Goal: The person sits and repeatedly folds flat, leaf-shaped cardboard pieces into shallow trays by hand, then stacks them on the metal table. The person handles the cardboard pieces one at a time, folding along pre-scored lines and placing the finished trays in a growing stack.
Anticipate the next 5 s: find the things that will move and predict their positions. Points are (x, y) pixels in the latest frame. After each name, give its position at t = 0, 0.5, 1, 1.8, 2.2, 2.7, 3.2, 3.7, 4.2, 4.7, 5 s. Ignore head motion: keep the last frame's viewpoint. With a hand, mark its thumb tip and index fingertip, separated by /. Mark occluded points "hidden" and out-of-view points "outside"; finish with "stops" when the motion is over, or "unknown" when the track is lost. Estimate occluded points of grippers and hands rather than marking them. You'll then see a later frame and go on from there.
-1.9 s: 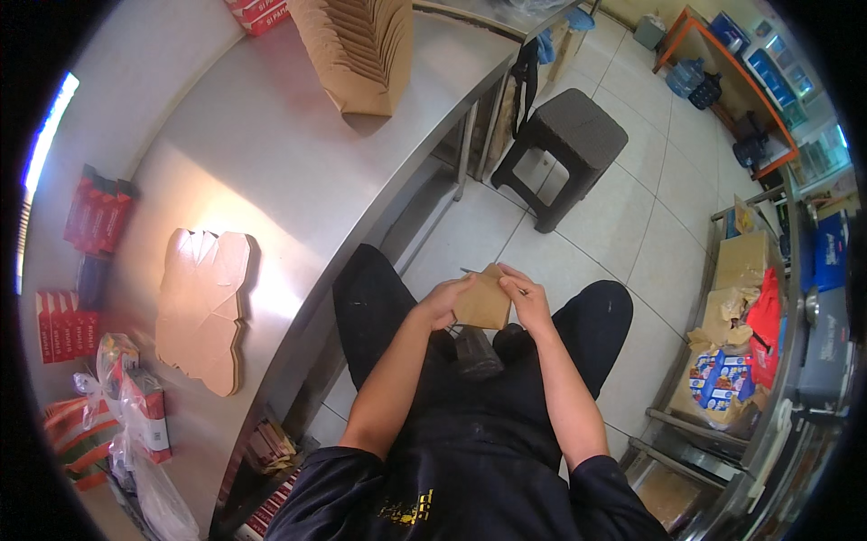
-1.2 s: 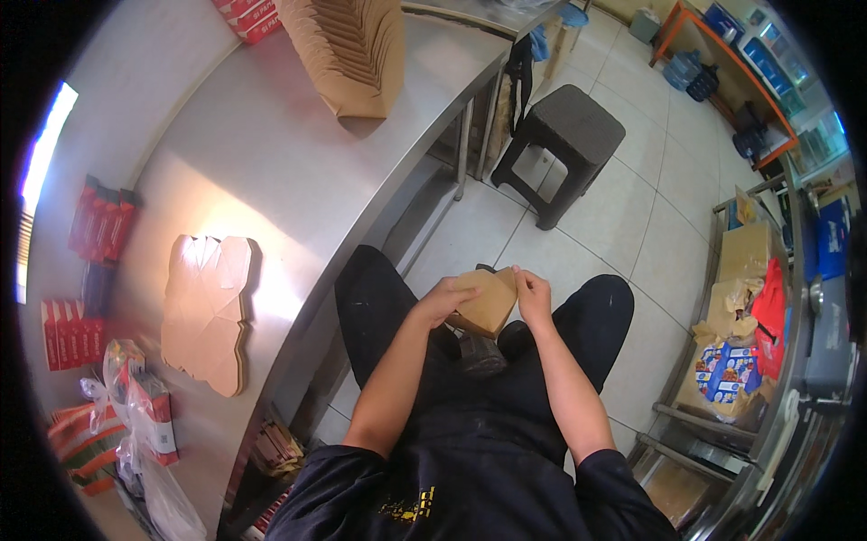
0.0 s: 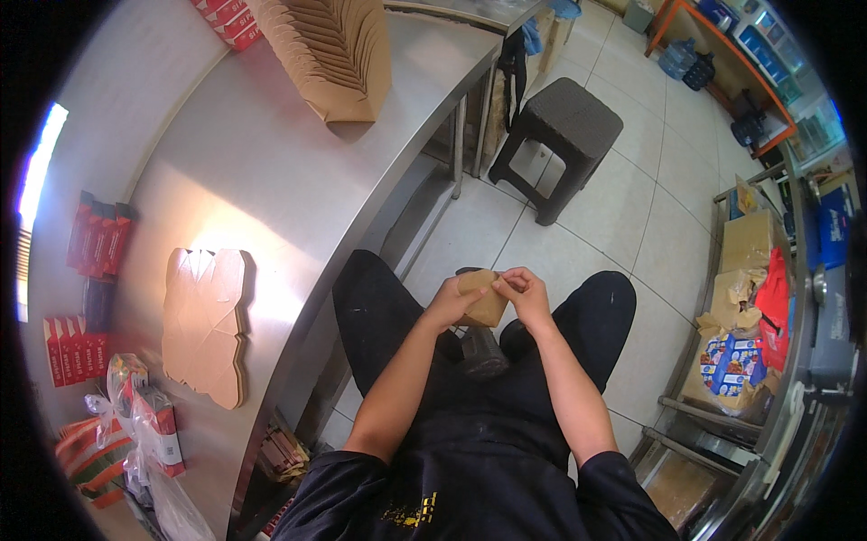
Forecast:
folded brown cardboard tray: (482, 299) (477, 300) (479, 327) (494, 270) (493, 271) (493, 267) (491, 268) (486, 263) (506, 277) (530, 285) (539, 289)
left hand: (486, 290)/(488, 279) (479, 291)/(481, 280) (486, 314)/(488, 309) (484, 282)/(475, 282) (484, 289)/(484, 275) (484, 289)/(477, 265) (481, 293)/(473, 264) (471, 294)/(464, 286) (468, 311)/(476, 314) (486, 315)/(486, 299) (378, 75)/(257, 82)
right hand: (494, 284)/(501, 278) (492, 289)/(494, 285) (487, 323)/(499, 307) (497, 281)/(522, 274) (502, 277)/(523, 278) (502, 277)/(515, 281) (500, 286)/(498, 270) (536, 270)/(532, 262) (560, 285)/(541, 290) (529, 304)/(530, 281) (535, 311)/(541, 290)

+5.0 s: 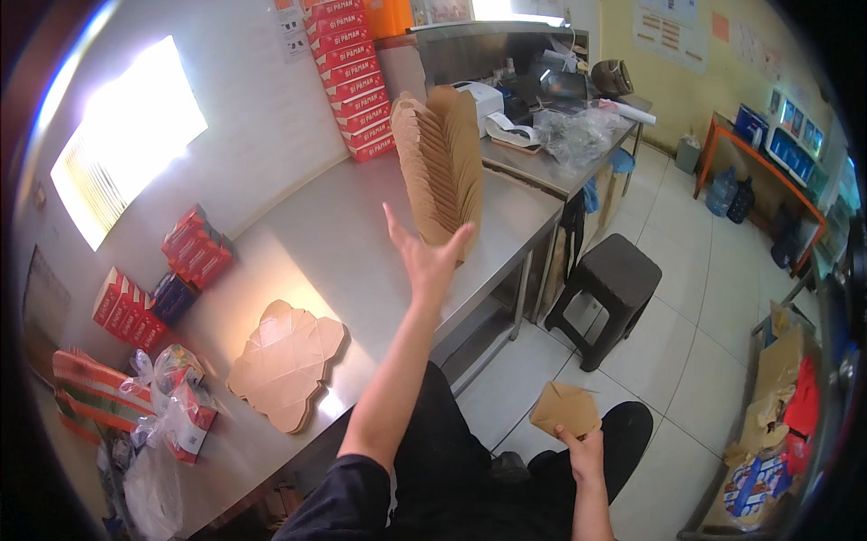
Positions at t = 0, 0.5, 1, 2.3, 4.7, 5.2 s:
folded brown cardboard tray: (565, 410) (673, 418) (636, 437) hidden hidden hidden
stack of nested cardboard trays: (440, 165) (583, 322) (546, 449) (565, 473) (429, 183) (402, 186)
left hand: (469, 228)/(384, 207) (528, 364)/(520, 287) (489, 489)/(511, 427) (499, 500)/(534, 442) (453, 273)/(384, 248) (440, 262)/(375, 243)
right hand: (559, 427)/(566, 411) (670, 437)/(680, 422) (625, 463)/(624, 450) (578, 485)/(575, 476) (771, 429)/(769, 420) outside/(674, 539)

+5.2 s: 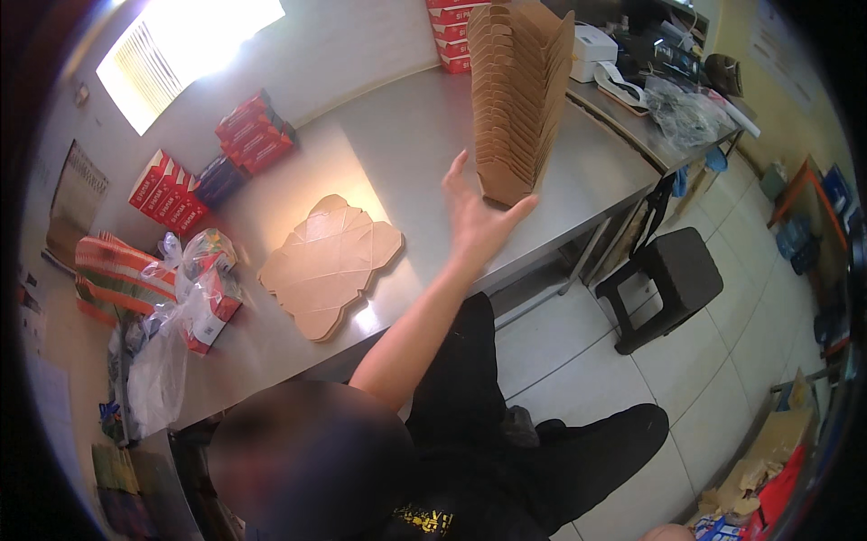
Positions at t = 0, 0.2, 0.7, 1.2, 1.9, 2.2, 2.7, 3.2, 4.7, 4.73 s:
flat leaf-shaped cardboard piece: (329, 264) (329, 264) (329, 264) (329, 264) (334, 265) (333, 266) (330, 263) (328, 261) (492, 376) (489, 374)
left hand: (531, 196)/(463, 156) (421, 247)/(386, 211) (377, 284)/(354, 250) (301, 261)/(269, 242) (299, 269)/(274, 249) (299, 270)/(273, 250) (298, 269)/(269, 245) (298, 269)/(267, 243) (442, 368)/(411, 345) (440, 371)/(409, 348)
right hand: outside outside outside outside outside outside outside outside (553, 388)/(555, 375) (551, 389)/(553, 375)

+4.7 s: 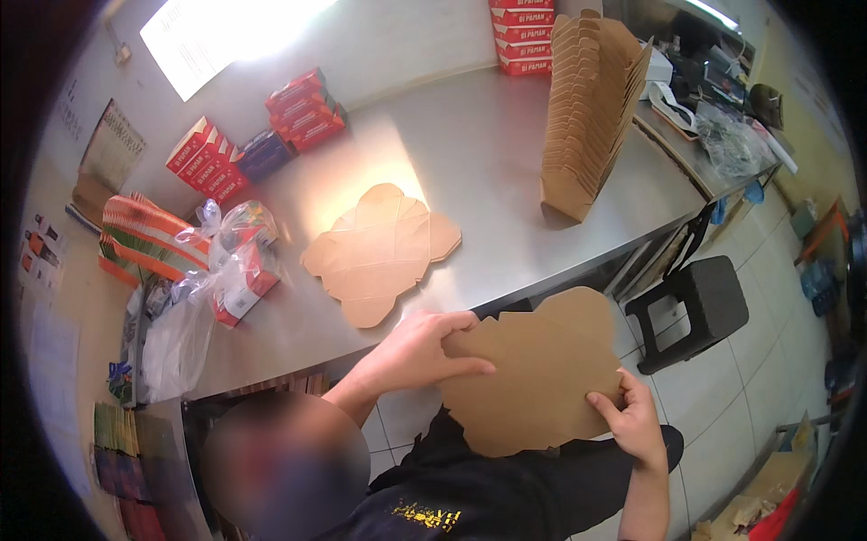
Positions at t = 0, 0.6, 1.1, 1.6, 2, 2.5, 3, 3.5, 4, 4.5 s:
flat leaf-shaped cardboard piece: (532, 373) (514, 383) (501, 392) (491, 419) (532, 379) (515, 378) (509, 398) (508, 403) (525, 360) (501, 387)
left hand: (488, 366)/(459, 340) (486, 363)/(491, 340) (483, 359)/(485, 345) (471, 395)/(486, 380) (507, 365)/(505, 361) (480, 349)/(496, 342) (489, 364)/(499, 345) (493, 369)/(496, 359) (494, 339)/(495, 335) (477, 342)/(492, 346)
right hand: (589, 393)/(591, 380) (557, 387)/(559, 367) (541, 375)/(544, 364) (528, 406)/(524, 376) (571, 387)/(576, 371) (557, 372)/(551, 354) (550, 371)/(540, 360) (555, 386)/(579, 356) (563, 372)/(562, 359) (536, 371)/(530, 352)

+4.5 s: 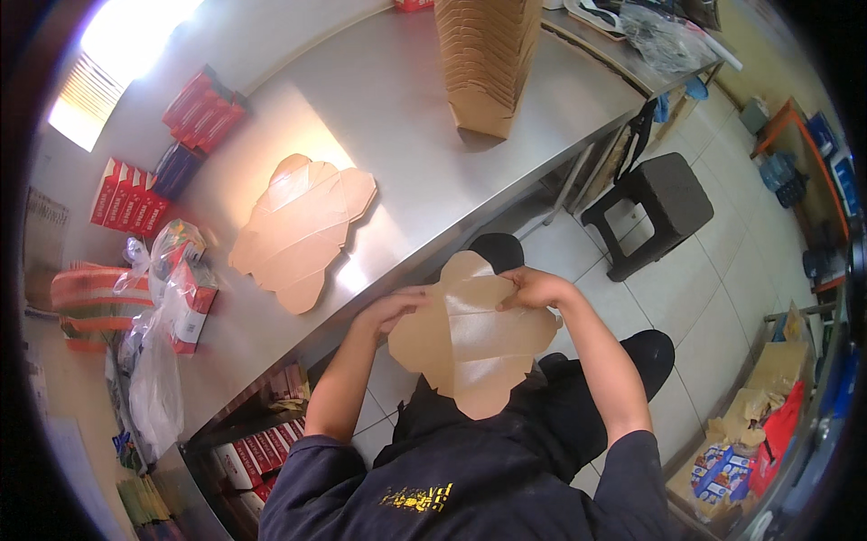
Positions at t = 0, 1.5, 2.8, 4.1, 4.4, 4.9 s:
flat leaf-shaped cardboard piece: (471, 334) (483, 326) (492, 320) (475, 318) (475, 353) (509, 311)
left hand: (431, 295)/(450, 294) (444, 300)/(457, 298) (428, 285)/(453, 296) (443, 283)/(457, 279) (439, 330)/(459, 319) (440, 302)/(468, 303)
right hand: (501, 310)/(491, 292) (510, 301)/(501, 279) (519, 305)/(518, 293) (505, 289)/(497, 274) (505, 310)/(488, 300) (539, 306)/(533, 292)

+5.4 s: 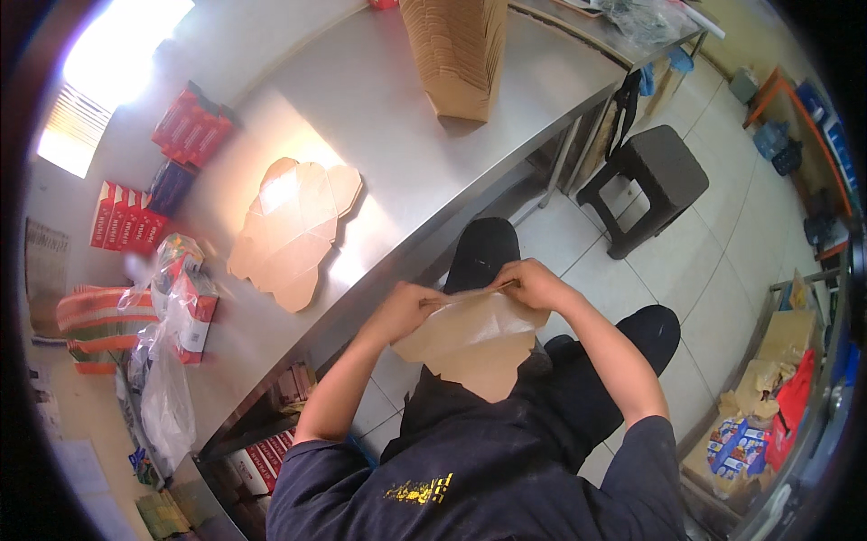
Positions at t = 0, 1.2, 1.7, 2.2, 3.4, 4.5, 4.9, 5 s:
flat leaf-shaped cardboard piece: (474, 335) (368, 86) stops
left hand: (435, 312)/(447, 300) (335, 202)/(304, 175) (267, 250)/(238, 242) (268, 250)/(234, 238) (267, 249)/(229, 229) (265, 250)/(232, 229) (259, 247)/(225, 227) (253, 247)/(220, 232)
right hand: (508, 293)/(490, 285) (582, 306)/(589, 292) (569, 304)/(573, 290) (568, 309)/(572, 296) (563, 313)/(567, 300) stops

